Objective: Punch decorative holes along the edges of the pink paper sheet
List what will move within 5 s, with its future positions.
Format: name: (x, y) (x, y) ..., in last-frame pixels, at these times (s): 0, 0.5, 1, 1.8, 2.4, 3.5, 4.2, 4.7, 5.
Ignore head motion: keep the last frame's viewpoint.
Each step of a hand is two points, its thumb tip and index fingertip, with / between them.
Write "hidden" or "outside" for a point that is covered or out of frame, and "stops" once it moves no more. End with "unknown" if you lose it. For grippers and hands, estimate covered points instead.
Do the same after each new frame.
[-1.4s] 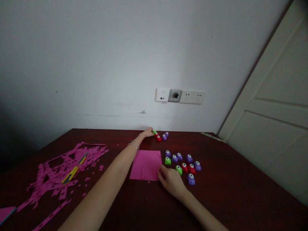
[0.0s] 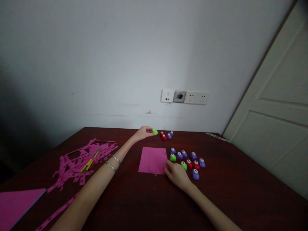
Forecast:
green craft punch: (155, 132) (154, 148) (158, 154) (161, 155) (163, 165) (164, 162) (165, 163) (170, 160) (170, 160)
small pink paper sheet with punched edges: (157, 161) (157, 161) (157, 161) (157, 161) (157, 161) (155, 154) (152, 148) (155, 149) (155, 149)
left hand: (155, 135)/(154, 134) (155, 152)/(154, 148) (157, 158)/(157, 154) (156, 151)/(157, 151) (154, 155)/(152, 150) (149, 147)/(149, 148) (146, 152)/(144, 153) (148, 153)/(146, 153) (148, 153)/(146, 153)
right hand: (166, 167)/(166, 169) (166, 167)/(166, 169) (161, 162)/(164, 158) (161, 159)/(162, 159) (163, 169)/(162, 169) (164, 166)/(162, 162) (165, 166)/(165, 166) (169, 162)/(173, 166) (169, 162)/(174, 167)

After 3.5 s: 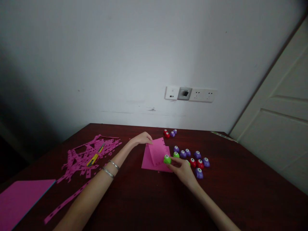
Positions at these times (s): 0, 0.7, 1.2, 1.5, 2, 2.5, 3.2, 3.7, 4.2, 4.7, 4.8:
green craft punch: (167, 160) (169, 160) (174, 158) (174, 158) (173, 159) (174, 159) (174, 159) (171, 159) (170, 161) stops
small pink paper sheet with punched edges: (158, 151) (155, 145) (158, 146) (158, 147) (158, 147) (158, 147) (158, 147) (158, 149) (158, 150) stops
left hand: (152, 144)/(152, 145) (149, 149)/(147, 150) (151, 150)/(150, 150) (151, 150)/(149, 150) (152, 151)/(150, 151) (151, 151)/(150, 151) (152, 150)/(150, 150) (152, 153)/(152, 152) (151, 153)/(151, 152) (153, 154)/(153, 153) (153, 154)/(153, 153)
right hand: (167, 164)/(166, 160) (168, 164)/(168, 163) (172, 160)/(176, 164) (172, 160)/(177, 165) (172, 161)/(177, 166) (172, 160)/(177, 165) (171, 161)/(177, 165) (169, 162)/(175, 165) stops

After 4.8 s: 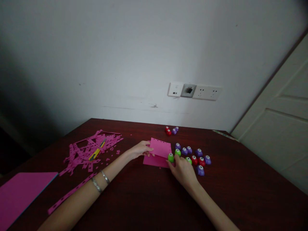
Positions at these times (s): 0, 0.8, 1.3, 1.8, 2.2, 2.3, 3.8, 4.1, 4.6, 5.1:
green craft punch: (171, 158) (170, 158) (170, 158) (172, 154) (175, 152) (175, 152) (166, 159) (165, 161) stops
small pink paper sheet with punched edges: (161, 148) (161, 148) (161, 148) (162, 143) (163, 140) (163, 139) (158, 152) stops
left hand: (154, 151)/(155, 149) (154, 150)/(155, 149) (154, 150)/(154, 149) (155, 146)/(155, 146) (156, 145)/(156, 146) (156, 146)/(156, 146) (151, 156)/(151, 157) (151, 158)/(148, 159) (156, 156)/(155, 149) (157, 161)/(159, 151)
right hand: (169, 160)/(174, 163) (169, 161)/(174, 162) (169, 161)/(174, 162) (171, 158)/(176, 160) (174, 156)/(177, 156) (174, 156)/(177, 155) (165, 161)/(169, 163) (163, 164)/(168, 165) (166, 166)/(169, 162) (167, 166)/(167, 162)

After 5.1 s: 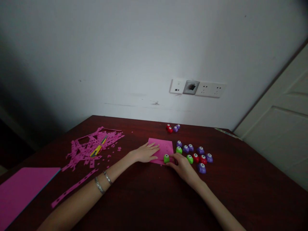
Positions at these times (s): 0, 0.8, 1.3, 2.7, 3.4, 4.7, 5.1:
green craft punch: (167, 158) (167, 159) (167, 159) (167, 160) (167, 163) (190, 170) (190, 170)
left hand: (158, 158)/(160, 148) (165, 148)/(160, 154) (172, 157)/(164, 163) (161, 150)/(161, 150) (161, 155)/(160, 151) stops
right hand: (168, 163)/(168, 159) (166, 153)/(176, 161) (165, 156)/(174, 160) (166, 155)/(171, 159) (166, 161)/(170, 166) (170, 169)/(164, 163) (170, 168)/(165, 163)

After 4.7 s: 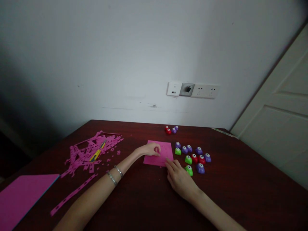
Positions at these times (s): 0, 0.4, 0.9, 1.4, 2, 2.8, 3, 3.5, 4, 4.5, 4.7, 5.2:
red craft punch: (168, 132) (168, 132) (170, 131) (169, 130) (162, 132) (164, 146) (164, 148) (169, 150) (171, 157) stops
left hand: (160, 157)/(160, 153) (160, 155)/(161, 153) (169, 131)/(164, 130) (171, 132)/(167, 132) (162, 135)/(160, 133) (164, 149)/(162, 147) (165, 151)/(162, 149) (166, 149)/(165, 149) (152, 149)/(149, 146) stops
right hand: (170, 171)/(164, 165) (169, 169)/(164, 165) (171, 170)/(166, 166) (172, 169)/(166, 166) (172, 169)/(166, 166) (168, 155)/(170, 152) (165, 154)/(168, 151) (169, 153)/(170, 156) (170, 162)/(171, 161) (171, 162)/(172, 166) stops

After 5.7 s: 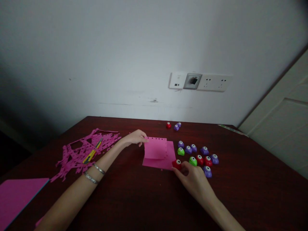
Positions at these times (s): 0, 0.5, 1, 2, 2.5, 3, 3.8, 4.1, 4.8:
red craft punch: (177, 164) (181, 161) (181, 161) (180, 161) (180, 162) (179, 162) (175, 164) (174, 165) (168, 164)
small pink paper sheet with punched edges: (156, 148) (160, 147) (160, 149) (161, 149) (161, 149) (164, 150) (166, 152) (165, 154) (160, 154)
left hand: (150, 142)/(147, 144) (151, 141)/(148, 143) (152, 142)/(148, 144) (152, 143)/(149, 145) (153, 143)/(150, 145) (155, 144)/(151, 146) (157, 146)/(153, 148) (158, 148)/(154, 150) (154, 148)/(150, 151)
right hand: (175, 167)/(178, 171) (177, 164)/(183, 169) (178, 163)/(184, 170) (178, 164)/(183, 170) (178, 165)/(183, 170) (177, 165)/(182, 171) (174, 167)/(179, 172) (173, 168)/(177, 172) (166, 167)/(172, 169)

